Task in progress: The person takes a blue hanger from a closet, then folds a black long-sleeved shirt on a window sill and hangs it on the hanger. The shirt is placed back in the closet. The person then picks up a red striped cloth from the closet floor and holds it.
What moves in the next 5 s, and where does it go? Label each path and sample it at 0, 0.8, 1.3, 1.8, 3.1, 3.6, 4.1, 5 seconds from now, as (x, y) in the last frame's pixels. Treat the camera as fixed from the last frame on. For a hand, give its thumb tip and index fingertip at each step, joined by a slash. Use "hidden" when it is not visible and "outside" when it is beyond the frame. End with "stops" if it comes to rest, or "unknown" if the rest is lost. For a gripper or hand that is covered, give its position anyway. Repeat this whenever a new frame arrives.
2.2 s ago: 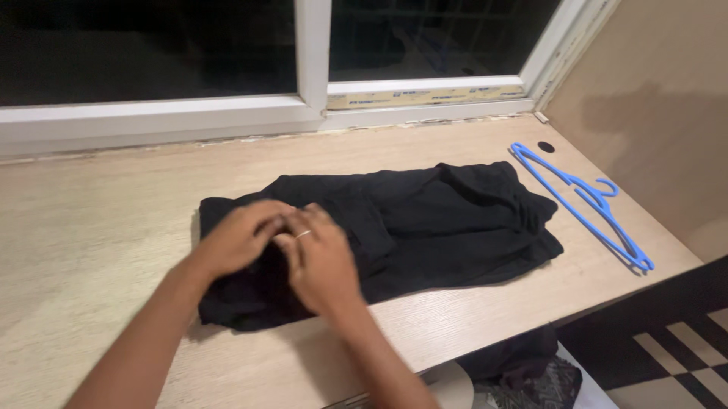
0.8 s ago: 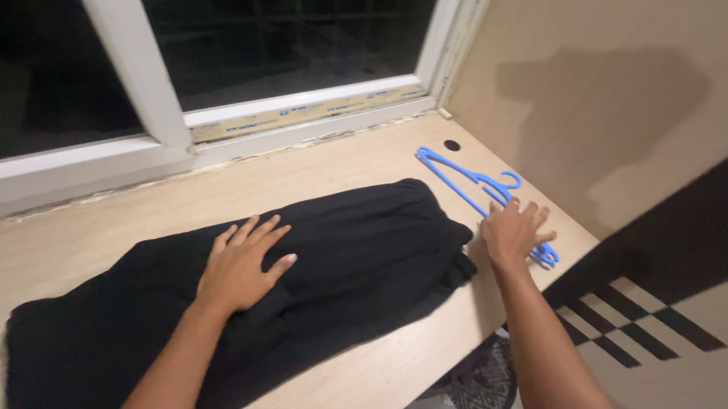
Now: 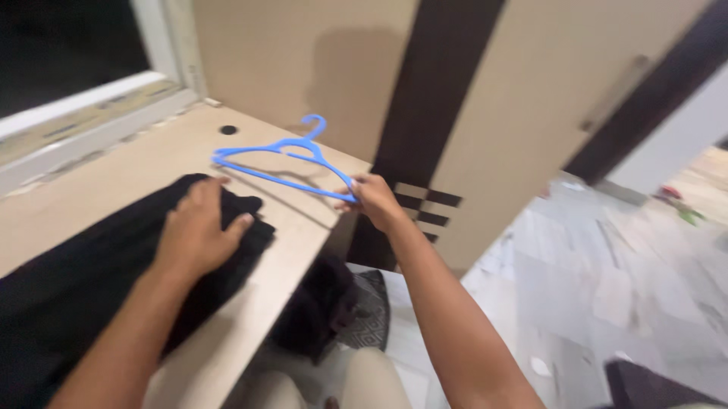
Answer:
black garment: (102, 290) (102, 290) (102, 290) (102, 290) (94, 314) (116, 303) (131, 295) (103, 308)
blue plastic hanger: (290, 159) (168, 206) outside outside outside outside outside outside
left hand: (249, 220)/(224, 181) (73, 191)/(40, 209) outside outside outside outside outside outside
right hand: (354, 185)/(347, 183) (335, 157)/(323, 162) (107, 230)/(106, 203) outside outside outside outside (65, 354)/(76, 345)

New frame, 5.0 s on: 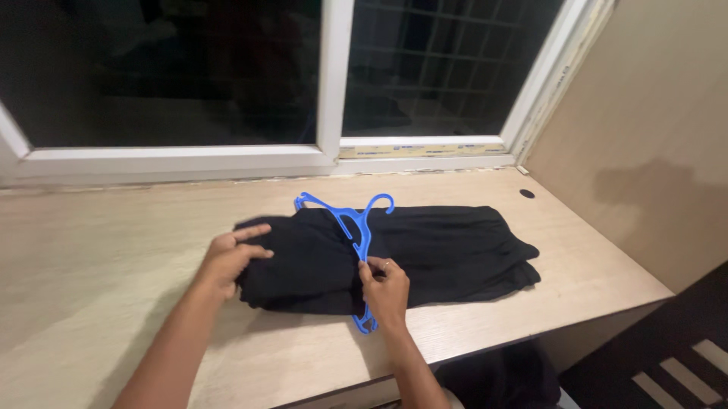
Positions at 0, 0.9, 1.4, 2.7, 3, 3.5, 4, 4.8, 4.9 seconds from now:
black garment: (384, 252) (418, 240) (381, 243) (480, 202) (479, 205) (485, 203) (476, 216) (558, 215) (566, 212)
blue plastic hanger: (356, 241) (376, 260) (404, 226) (551, 89) (564, 66) (563, 37) (573, 17) (719, 3) outside
left hand: (270, 255)/(275, 227) (440, 154)/(433, 117) (272, 212)/(268, 174) (499, 191)/(505, 138) (514, 178)/(525, 112) (550, 149)/(545, 122) (598, 188)/(602, 136) outside/(583, 8) outside
right hand: (362, 262)/(365, 262) (404, 255)/(405, 249) (408, 246)/(406, 244) (569, 133)/(563, 132) (581, 123)/(573, 123) (611, 102)/(601, 98) (645, 90)/(636, 82) outside outside

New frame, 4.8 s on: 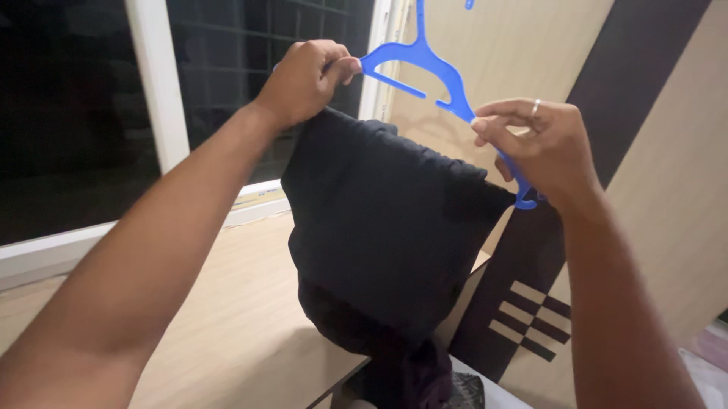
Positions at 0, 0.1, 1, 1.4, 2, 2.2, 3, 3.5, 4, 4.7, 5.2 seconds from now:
black garment: (387, 227) (391, 223) (417, 202) (414, 193) (412, 203) (418, 198) (433, 191) (443, 195) (470, 200) (555, 229) (635, 201)
blue plastic hanger: (415, 74) (429, 68) (451, 46) (458, 29) (460, 44) (457, 42) (488, 9) (491, 19) (533, 31) (627, 74) outside
left hand: (357, 61)/(346, 76) (370, 60)/(360, 69) (397, 40)/(383, 61) (402, 18)/(386, 39) (407, 32)/(397, 44) (406, 27)/(384, 16) (414, 61)/(396, 41) (424, 80)/(414, 73) (439, 79)/(365, 11) (543, 116)/(517, 99) (635, 101)/(606, 93)
right hand: (481, 124)/(480, 111) (497, 131)/(510, 108) (485, 146)/(526, 120) (500, 153)/(526, 109) (489, 160)/(513, 133) (491, 155)/(513, 128) (513, 139)/(541, 114) (524, 145)/(553, 117) (558, 155)/(587, 128) (656, 188)/(686, 166) outside

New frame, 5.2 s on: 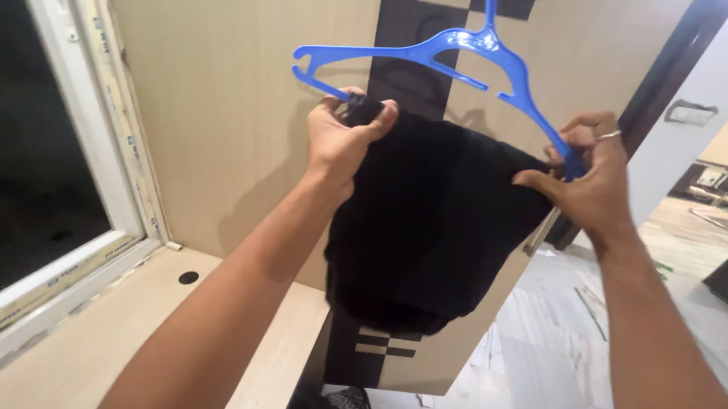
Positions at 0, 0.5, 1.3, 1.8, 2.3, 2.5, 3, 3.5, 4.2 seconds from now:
black garment: (427, 218) (512, 195) (586, 255) (638, 281) (650, 268) (656, 258) (626, 235) (560, 179) (448, 132)
blue plastic hanger: (469, 62) (586, 55) (696, 133) outside outside (722, 166) (673, 146) (572, 112) (438, 70)
left hand: (397, 109)/(370, 99) (483, 90)/(446, 74) (577, 146)/(556, 135) (631, 174)/(586, 127) (642, 172)/(598, 138) (643, 168)/(602, 138) (609, 149)/(568, 120) (528, 122)/(487, 101) (405, 85)/(372, 72)
right hand: (514, 177)/(558, 137) (624, 165)/(672, 124) outside outside outside outside outside (620, 167)/(624, 159) (481, 110)/(480, 104)

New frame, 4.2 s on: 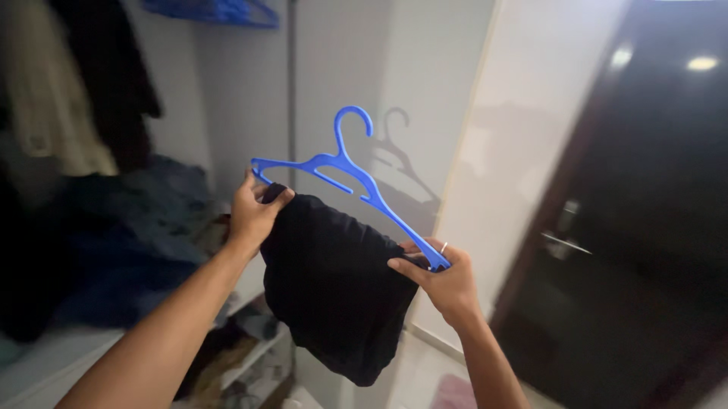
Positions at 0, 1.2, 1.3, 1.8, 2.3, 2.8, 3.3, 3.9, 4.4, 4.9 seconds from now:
black garment: (338, 284) (183, 103) (183, 98) (157, 60) (153, 47) (133, 23) (128, 5) (140, 17) (118, 22) (151, 14)
blue plastic hanger: (341, 176) outside outside outside outside outside outside outside outside outside
left hand: (293, 191)/(253, 164) outside/(129, 3) outside outside outside outside outside outside outside outside
right hand: (392, 262)/(402, 247) (205, 22)/outside (201, 14)/outside outside outside outside outside outside outside outside

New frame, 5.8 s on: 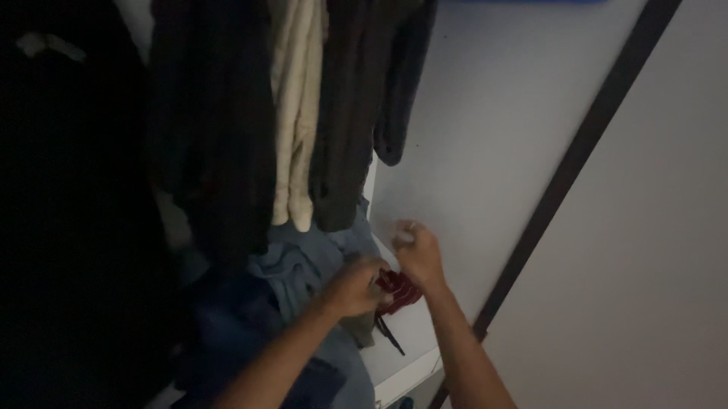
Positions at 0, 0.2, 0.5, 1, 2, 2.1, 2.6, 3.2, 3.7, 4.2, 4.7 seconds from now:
red striped cloth: (400, 291) (400, 291) (400, 291) (433, 237) (424, 265) (444, 263) (510, 253) (540, 364) hidden hidden hidden
olive drawstring garment: (362, 327) (389, 289) (397, 276) (392, 230) (387, 242) (387, 238) (425, 268) stops
left hand: (390, 299)/(388, 266) (399, 331)/(392, 280) (377, 326)/(381, 298) (353, 273)/(351, 256) (341, 280)/(340, 262) (341, 281)/(342, 265) (413, 302)/(414, 288) (361, 328)/(376, 308) outside outside unknown
right hand: (398, 238)/(398, 225) (401, 272)/(401, 254) (402, 288)/(407, 268) (408, 274)/(403, 255) (416, 328)/(406, 325) (452, 325)/(439, 320) (452, 296)/(444, 290) (453, 336)/(424, 324) outside outside unknown

